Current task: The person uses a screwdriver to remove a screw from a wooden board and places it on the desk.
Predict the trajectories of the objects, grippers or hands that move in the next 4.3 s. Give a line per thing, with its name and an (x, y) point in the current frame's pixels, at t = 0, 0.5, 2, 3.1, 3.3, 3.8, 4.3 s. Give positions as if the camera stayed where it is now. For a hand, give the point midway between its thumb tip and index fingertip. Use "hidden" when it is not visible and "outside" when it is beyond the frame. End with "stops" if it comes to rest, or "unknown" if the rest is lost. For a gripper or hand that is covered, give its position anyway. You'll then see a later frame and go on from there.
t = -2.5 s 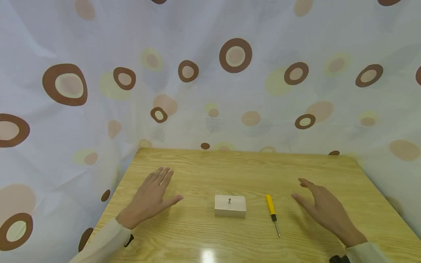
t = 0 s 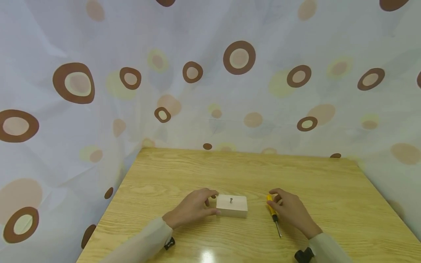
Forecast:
yellow-handled screwdriver: (273, 212) (273, 212) (272, 206) (261, 191) (259, 189) (249, 185) (241, 181)
right hand: (270, 195) (267, 194) (268, 186) (260, 174) (258, 172) (251, 168) (244, 165)

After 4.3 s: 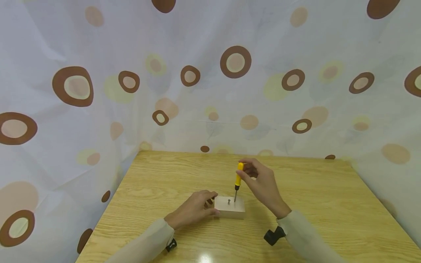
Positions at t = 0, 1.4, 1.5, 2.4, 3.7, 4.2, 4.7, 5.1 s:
yellow-handled screwdriver: (238, 181) (234, 183) (234, 183) (231, 186) (233, 185) (233, 186) (233, 188) (234, 185)
right hand: (241, 166) (238, 170) (239, 170) (233, 173) (234, 172) (235, 175) (234, 179) (236, 171)

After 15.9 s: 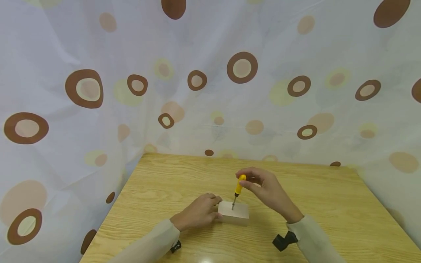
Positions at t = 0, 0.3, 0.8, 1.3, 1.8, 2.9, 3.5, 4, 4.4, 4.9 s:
yellow-handled screwdriver: (238, 190) (239, 189) (239, 188) (239, 188) (240, 187) (240, 188) (241, 188) (245, 185) (252, 185) (263, 190)
right hand: (242, 178) (243, 176) (242, 174) (242, 176) (243, 174) (243, 174) (243, 174) (249, 170) (258, 170) (263, 173)

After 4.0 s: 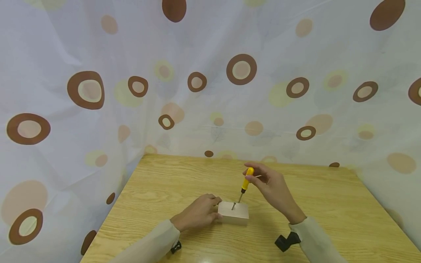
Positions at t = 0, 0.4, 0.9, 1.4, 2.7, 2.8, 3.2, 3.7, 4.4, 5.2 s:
yellow-handled screwdriver: (245, 186) (252, 185) (262, 190) (268, 197) (280, 210) (280, 211) (282, 215) (282, 217) stops
right hand: (248, 170) (257, 170) (263, 174) (268, 177) (277, 189) (278, 189) (279, 192) (279, 194) stops

